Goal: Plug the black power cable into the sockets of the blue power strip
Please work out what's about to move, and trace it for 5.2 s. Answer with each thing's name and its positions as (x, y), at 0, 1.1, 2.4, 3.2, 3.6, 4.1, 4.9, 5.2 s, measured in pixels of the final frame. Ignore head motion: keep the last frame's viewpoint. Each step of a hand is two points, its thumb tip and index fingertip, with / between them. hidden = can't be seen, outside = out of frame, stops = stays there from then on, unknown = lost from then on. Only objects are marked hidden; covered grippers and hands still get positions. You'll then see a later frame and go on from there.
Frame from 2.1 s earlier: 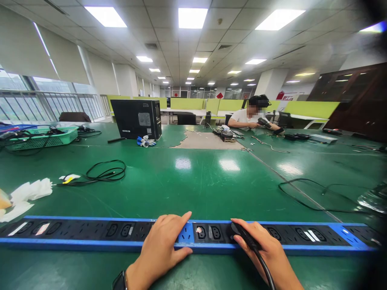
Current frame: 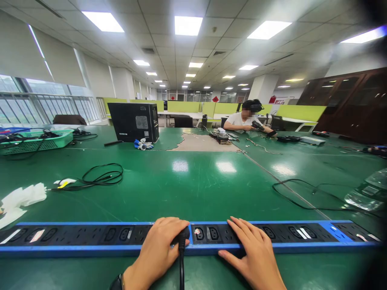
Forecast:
black power cable with plug: (183, 239) (237, 233) (230, 218) (187, 241) (185, 238) (239, 231) (234, 241) (236, 241)
left hand: (183, 240)/(191, 226) (183, 251)/(187, 211) (216, 212)/(228, 201) (178, 237)/(192, 228) (176, 245)/(182, 209) (185, 250)/(184, 214) (190, 252)/(191, 220) (234, 248)/(237, 226)
right hand: (221, 248)/(226, 221) (229, 233)/(228, 221) (225, 248)/(231, 220) (224, 249)/(230, 220) (189, 246)/(184, 223) (228, 230)/(227, 217) (225, 242)/(220, 224) (230, 244)/(227, 218)

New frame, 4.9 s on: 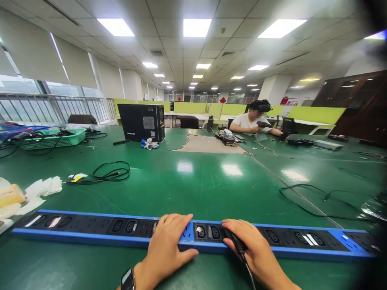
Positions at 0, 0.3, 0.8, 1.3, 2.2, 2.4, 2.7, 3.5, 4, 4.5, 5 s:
black power cable with plug: (236, 241) (238, 241) (237, 216) (184, 234) (189, 233) (196, 229) (242, 227) (239, 232) (235, 238) (239, 242) (177, 220)
left hand: (192, 248)/(194, 217) (235, 248)/(239, 226) (233, 213)/(241, 202) (185, 231)/(194, 217) (181, 243)/(191, 209) (184, 244)/(189, 206) (190, 251)/(190, 207) (190, 246)/(193, 211) (192, 247)/(195, 216) (234, 240)/(242, 232) (184, 220)/(188, 208)
right hand: (227, 242)/(223, 224) (233, 245)/(230, 219) (227, 247)/(230, 220) (224, 251)/(230, 219) (190, 241)/(186, 222) (193, 230)/(190, 217) (234, 227)/(234, 217) (233, 232)/(228, 222) (229, 242)/(226, 223) (241, 244)/(232, 219) (222, 248)/(231, 218)

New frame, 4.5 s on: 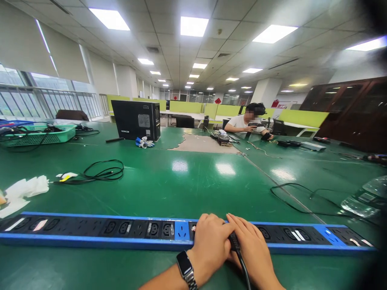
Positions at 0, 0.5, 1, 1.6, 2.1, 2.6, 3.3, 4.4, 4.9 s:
black power cable with plug: (233, 240) (173, 220) (183, 234) (181, 231) (173, 222) (177, 226) (183, 233) (184, 233) (185, 246)
left hand: (229, 239)/(237, 230) (180, 220)/(184, 207) (179, 231)/(189, 218) (182, 233)/(187, 218) (181, 223)/(181, 215) (182, 229)/(184, 215) (182, 241)/(188, 217) (183, 241)/(181, 209) (178, 249)/(169, 221)
right hand: (235, 243)/(226, 218) (216, 247)/(225, 217) (216, 247)/(226, 217) (217, 246)/(225, 218) (218, 247)/(225, 218) (218, 246)/(224, 218) (218, 246)/(224, 218) (211, 229)/(210, 215) (168, 209)/(170, 217)

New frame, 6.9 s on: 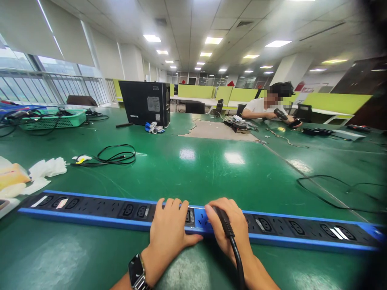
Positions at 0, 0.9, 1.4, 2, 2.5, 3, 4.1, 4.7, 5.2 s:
black power cable with plug: (224, 221) (206, 222) (205, 234) (206, 233) (204, 222) (205, 221) (257, 210) (261, 218) (260, 223)
right hand: (204, 206)/(205, 210) (208, 220)/(201, 198) (178, 193)/(188, 207) (178, 189)/(186, 207) (208, 226)/(200, 214) (195, 215)/(200, 215) (254, 196)/(243, 206) (245, 211)/(244, 211) (241, 216)/(240, 212)

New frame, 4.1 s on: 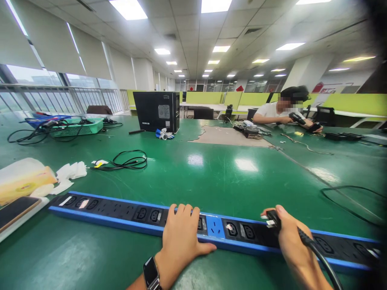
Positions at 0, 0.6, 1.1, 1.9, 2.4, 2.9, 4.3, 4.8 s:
black power cable with plug: (275, 222) (280, 232) (279, 236) (274, 238) (273, 239) (276, 239) (276, 238) (317, 238)
right hand: (271, 207)/(260, 216) (262, 222)/(260, 223) (258, 227)/(256, 223) (269, 240)/(274, 233) (272, 243)/(276, 240) (261, 238)/(266, 229) (265, 237)/(266, 227) (315, 241)/(304, 223)

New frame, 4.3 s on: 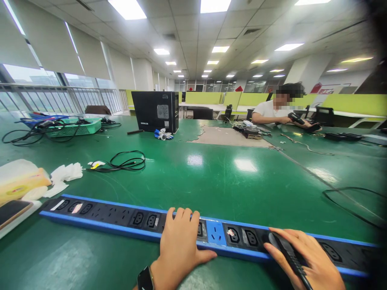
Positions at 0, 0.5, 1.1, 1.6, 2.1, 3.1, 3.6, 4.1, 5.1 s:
black power cable with plug: (281, 245) (324, 245) (298, 247) (282, 246) (278, 245) (278, 244) (271, 258) (249, 267) (163, 229)
left hand: (216, 257)/(198, 218) (215, 256)/(199, 218) (215, 256)/(198, 218) (215, 256)/(198, 218) (215, 256)/(199, 218) (215, 257)/(199, 219) (242, 272)/(234, 236) (245, 270)/(247, 278) (165, 229)/(170, 215)
right hand: (268, 244)/(269, 233) (322, 248)/(310, 228) (282, 243)/(280, 233) (267, 244)/(267, 229) (267, 240)/(265, 223) (271, 238)/(272, 231) (250, 251)/(257, 242) (244, 263)/(240, 238) (247, 252)/(248, 242)

